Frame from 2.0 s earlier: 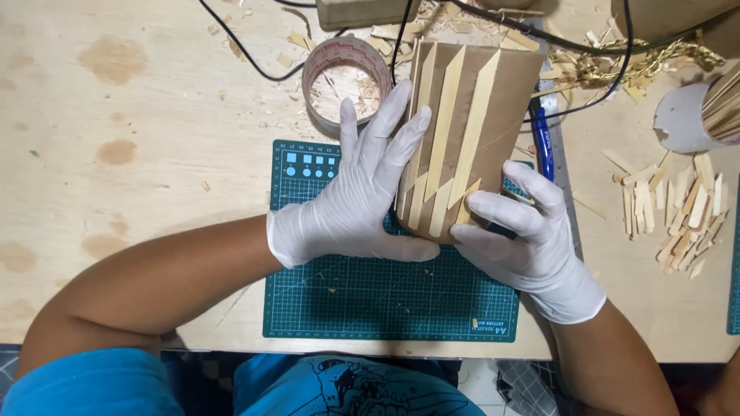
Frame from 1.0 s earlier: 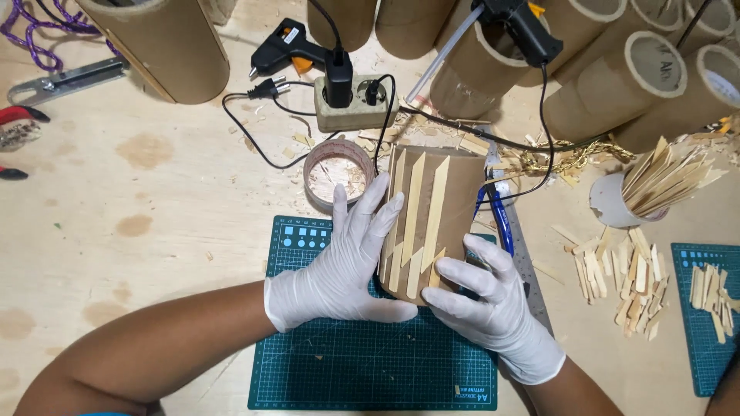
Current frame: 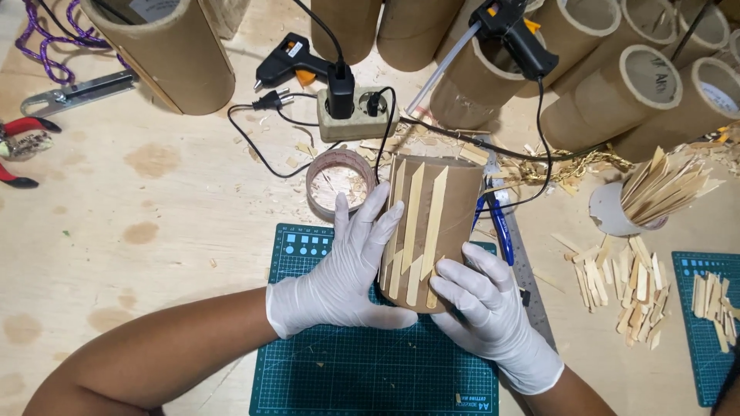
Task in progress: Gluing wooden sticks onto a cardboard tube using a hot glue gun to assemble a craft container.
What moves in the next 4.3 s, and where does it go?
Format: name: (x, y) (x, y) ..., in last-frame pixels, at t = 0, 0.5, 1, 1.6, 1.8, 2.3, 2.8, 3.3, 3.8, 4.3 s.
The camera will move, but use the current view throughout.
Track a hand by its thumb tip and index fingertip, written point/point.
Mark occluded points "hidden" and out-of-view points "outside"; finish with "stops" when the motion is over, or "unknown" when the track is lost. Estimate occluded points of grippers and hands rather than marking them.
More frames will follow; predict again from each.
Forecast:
cardboard tube with glued sticks: (429, 232) (430, 232) (433, 231) (433, 231) (432, 230) (432, 230) (433, 231) (407, 222) (404, 224) (403, 218)
left hand: (415, 325)/(397, 204) (417, 321)/(397, 203) (413, 328)/(400, 206) (414, 324)/(399, 203) (415, 324)/(399, 203) (416, 323)/(397, 202) (415, 323)/(398, 202) (399, 294)/(377, 209) (370, 242)/(369, 180) (338, 159)/(351, 126)
right hand: (434, 308)/(438, 282) (433, 304)/(437, 282) (435, 300)/(438, 303) (435, 302)/(435, 305) (432, 298)/(435, 305) (432, 303)/(436, 297) (434, 307)/(440, 295) (456, 272)/(459, 226) (456, 274)/(452, 234) (447, 213)/(440, 200)

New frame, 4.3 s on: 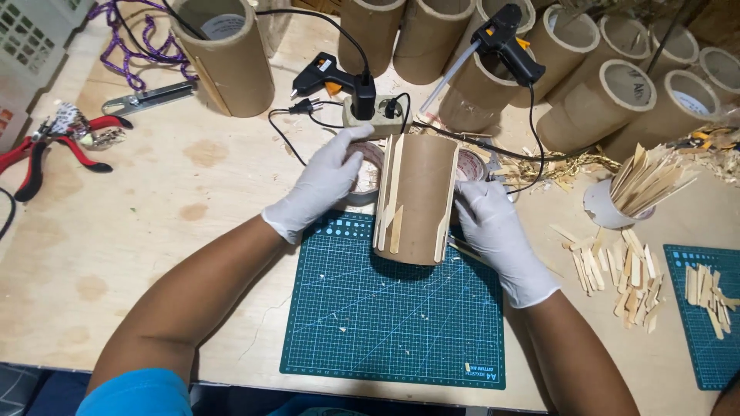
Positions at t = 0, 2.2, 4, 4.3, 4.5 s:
bunch of pointed wooden sticks: hidden (641, 171) (563, 266) (446, 294) (445, 294)
right hand: (454, 202)/(448, 191) (638, 167)/(648, 165) (612, 221)/(586, 236) (485, 277)/(481, 250) (486, 282)/(473, 271)

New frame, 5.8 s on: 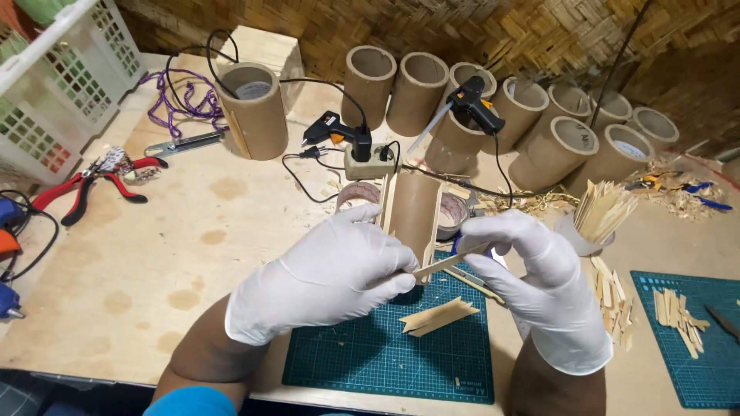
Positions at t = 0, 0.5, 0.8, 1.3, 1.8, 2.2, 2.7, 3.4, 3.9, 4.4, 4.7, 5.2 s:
black hot glue gun with long glue stick: (474, 104) (474, 104) (474, 104) (474, 104) (474, 102) (476, 100) (604, 136) (513, 238) (507, 238) (496, 237) stops
single pointed wooden stick: (449, 261) (443, 272) (440, 268) (456, 266) (392, 160) (400, 158) (417, 170) (415, 162) (422, 169) stops
left hand: (415, 281)/(398, 279) (420, 289)/(421, 296) (420, 301)/(400, 300) (430, 312)/(406, 309) (391, 209)/(359, 220) (393, 215)/(379, 208) (410, 218)/(380, 232) (398, 220)/(367, 234) (404, 224)/(404, 228) (404, 222)/(375, 237) (402, 222)/(393, 234) (404, 221)/(380, 234)
right hand: (466, 261)/(467, 231) (463, 256)/(469, 242) (447, 243)/(457, 218) (483, 248)/(479, 228) (473, 120)/(488, 106) (481, 114)/(491, 103) (579, 181)/(575, 148) (495, 261)/(486, 269) (488, 259)/(484, 252) (475, 258)/(480, 270) (480, 262)/(481, 261) (483, 257)/(494, 263)

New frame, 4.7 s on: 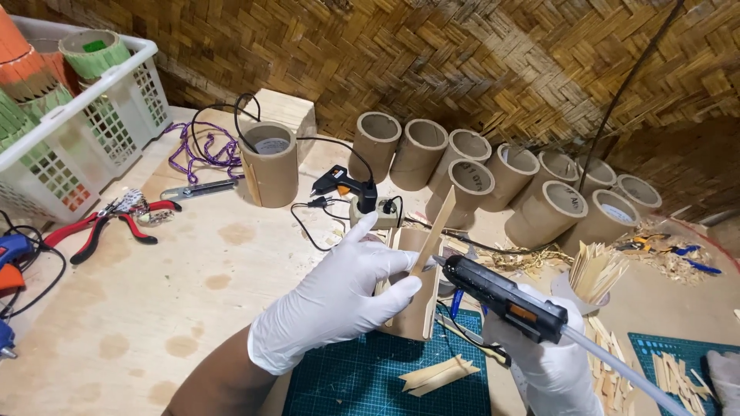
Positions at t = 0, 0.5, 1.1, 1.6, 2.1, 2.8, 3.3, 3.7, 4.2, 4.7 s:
black hot glue gun with long glue stick: (505, 297) (503, 300) (507, 298) (503, 300) (506, 300) (506, 308) (506, 300) (514, 304) stops
left hand: (415, 283)/(405, 293) (417, 282)/(393, 293) (421, 284)/(423, 290) (419, 283)/(407, 291) (421, 285)/(423, 283) (421, 285)/(397, 294) (421, 284)/(418, 292) (417, 283)/(433, 280) (416, 279)/(412, 288) (417, 282)/(418, 288)
right hand: (487, 324)/(488, 323) (488, 318)/(500, 325) (491, 317)/(493, 319) (487, 317)/(493, 320) (488, 322)/(492, 319) (491, 323)/(497, 321) (491, 318)/(496, 315) (497, 320)/(513, 333) (508, 326)/(506, 338) (503, 323)/(512, 327)

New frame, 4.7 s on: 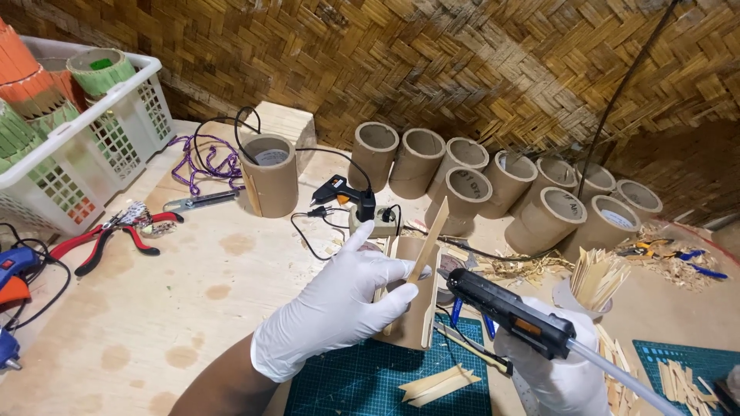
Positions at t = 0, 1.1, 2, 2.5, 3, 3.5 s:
black hot glue gun with long glue stick: (511, 311) (494, 310) (497, 308) stops
left hand: (412, 289)/(413, 295) (413, 290)/(396, 301) (416, 293)/(414, 296) (416, 295)/(407, 300) (414, 296)/(400, 306) (415, 296)/(408, 304)
right hand: (501, 330)/(510, 334) (491, 327)/(490, 321) (488, 325)/(494, 323) (489, 327)/(491, 331) (488, 330)/(487, 324) (491, 327)/(488, 324)

